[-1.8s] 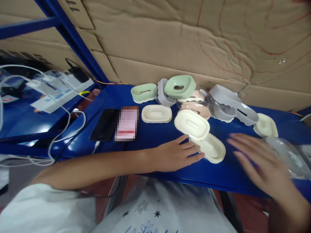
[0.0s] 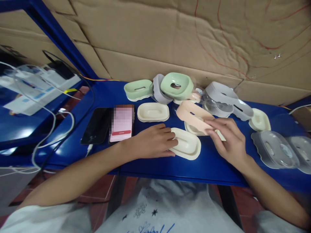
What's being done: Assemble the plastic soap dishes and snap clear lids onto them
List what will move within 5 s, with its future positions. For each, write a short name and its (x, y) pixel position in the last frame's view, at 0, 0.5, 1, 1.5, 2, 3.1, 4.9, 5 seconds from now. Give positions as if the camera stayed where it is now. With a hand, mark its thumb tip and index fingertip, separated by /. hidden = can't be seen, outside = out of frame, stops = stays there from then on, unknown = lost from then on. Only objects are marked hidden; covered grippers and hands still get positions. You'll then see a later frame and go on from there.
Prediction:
cream soap dish base: (184, 143) (181, 150) hidden hidden hidden hidden hidden hidden
pink slotted soap tray: (195, 117) (185, 139) (184, 143) (183, 143) (183, 142) (184, 145) hidden (284, 120)
clear lid with sticker: hidden hidden (194, 85) (195, 83) (203, 130) (185, 143) hidden (285, 119)
left hand: (175, 153)/(171, 145) (174, 151)/(180, 143) (176, 153)/(175, 148) (176, 154)/(177, 148) (173, 152)/(181, 136) (172, 157)/(186, 133) (174, 137)/(176, 133) (174, 134)/(179, 125)
right hand: (209, 132)/(203, 121) (188, 159)/(181, 147) (205, 126)/(199, 117) (190, 90)/(188, 76) (214, 147)/(218, 126) (194, 160)/(197, 145) unknown

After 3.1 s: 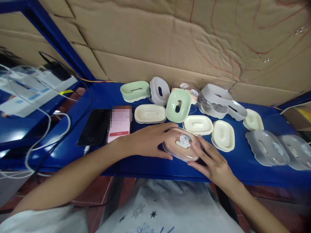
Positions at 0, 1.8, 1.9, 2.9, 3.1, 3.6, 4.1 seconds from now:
pink slotted soap tray: (181, 144) hidden (272, 119) stops
clear lid with sticker: (182, 142) hidden (273, 118) stops
green slotted soap tray: (178, 106) (178, 106) (178, 106) (187, 129) (183, 124) (181, 124) (179, 128)
pink slotted soap tray: (187, 93) (187, 93) (187, 93) (187, 93) (187, 93) (187, 93) (183, 98)
left hand: (170, 156)/(183, 133) (172, 137)/(173, 133) (172, 134)/(176, 125) (173, 139)/(180, 133) (171, 134)/(177, 130) (171, 133)/(170, 128) (174, 139)/(172, 137)

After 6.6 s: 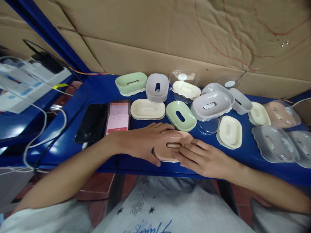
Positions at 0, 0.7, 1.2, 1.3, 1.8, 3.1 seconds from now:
clear lid with sticker: (208, 126) (208, 126) (206, 115) (211, 114) (179, 145) (179, 143)
left hand: (161, 167)/(187, 137) (166, 167)/(183, 132) (167, 168)/(184, 131) (167, 168)/(183, 129) (168, 165)/(182, 124) (168, 161)/(189, 131)
right hand: (183, 160)/(175, 153) (206, 136)/(219, 131) (207, 121)/(215, 113) (216, 120)/(219, 110) (192, 162)/(186, 142) (187, 163)/(178, 147)

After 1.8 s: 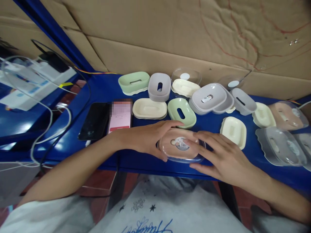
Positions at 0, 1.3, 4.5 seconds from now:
pink slotted soap tray: (179, 145) (181, 145) (266, 105)
clear lid with sticker: (181, 144) (181, 143) (267, 102)
left hand: (169, 165)/(184, 123) (169, 160)/(191, 131) (175, 146)/(187, 137)
right hand: (193, 162)/(188, 142) (188, 163)/(179, 146) (271, 107)/(271, 107)

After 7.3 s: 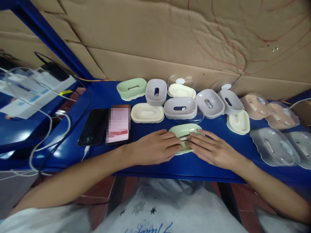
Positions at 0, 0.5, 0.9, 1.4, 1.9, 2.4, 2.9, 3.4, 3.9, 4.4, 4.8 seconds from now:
green slotted soap tray: (186, 138) (185, 141) (185, 141) (185, 137) (183, 138) (183, 138) (199, 136) (202, 131) (173, 130) (158, 116) (158, 116)
clear lid with sticker: (190, 118) (188, 120) (190, 118) (184, 131) (184, 135) (183, 135) (200, 134) (203, 129) (173, 128) (158, 114) (158, 114)
cream soap dish base: (147, 113) (147, 113) (147, 113) (147, 113) (147, 113) (147, 113) (155, 120) (172, 144) (179, 160) (182, 157) (181, 142)
gray slotted soap tray: (180, 108) (180, 108) (180, 108) (180, 108) (180, 108) (180, 108) (180, 108) (180, 108) (180, 108) (178, 110) (197, 129)
left hand: (175, 152)/(180, 150) (175, 158)/(178, 153) (174, 155)/(176, 153) (173, 143)/(173, 141) (173, 146)/(180, 136) (174, 145)/(178, 136) (159, 129)/(160, 126) (169, 162)/(179, 158) (174, 177)/(182, 176) (177, 177)/(181, 168) (174, 155)/(176, 147)
right hand: (196, 150)/(184, 145) (203, 130)/(193, 122) (202, 126)/(198, 115) (198, 144)/(193, 134) (192, 151)/(188, 137) (191, 151)/(187, 138) (207, 145)/(206, 140) (213, 142)/(211, 134) (199, 146)/(192, 142) (194, 131)/(189, 116) (206, 141)/(202, 134)

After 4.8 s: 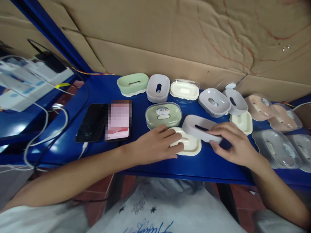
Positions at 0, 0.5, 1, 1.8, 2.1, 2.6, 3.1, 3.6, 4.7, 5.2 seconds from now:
green slotted soap tray: (163, 116) (163, 116) (163, 116) (163, 116) (163, 116) (163, 116) (163, 116) (163, 116) (171, 135) (159, 115)
clear lid with sticker: (163, 114) (163, 114) (163, 114) (163, 114) (163, 114) (163, 114) (163, 114) (163, 114) (171, 133) (158, 112)
gray slotted soap tray: (202, 129) (184, 137) (188, 142) (187, 135) (188, 135) (187, 135) (186, 134) (187, 133) (198, 118) (198, 118)
clear lid with sticker: (186, 84) (186, 84) (186, 84) (199, 113) (191, 124) (187, 131) (187, 132) (187, 130) (199, 116) (199, 116)
cream soap dish base: (185, 91) (185, 91) (185, 91) (185, 91) (185, 91) (185, 91) (185, 91) (185, 91) (184, 93) (188, 84)
left hand: (176, 154)/(178, 146) (176, 152)/(173, 144) (176, 154)/(180, 149) (176, 147)/(181, 141) (177, 145)/(186, 129) (175, 145)/(185, 124) (175, 146)/(183, 128) (176, 146)/(182, 128) (179, 147)/(179, 140) (170, 124)/(172, 116)
right hand: (209, 141)/(205, 133) (192, 153)/(183, 147) (217, 114)/(218, 99) (211, 121)/(208, 107) (203, 142)/(195, 133) (197, 144)/(187, 132) (195, 145)/(187, 138) (195, 146)/(185, 137) (188, 92)/(184, 90) (190, 93)/(189, 77)

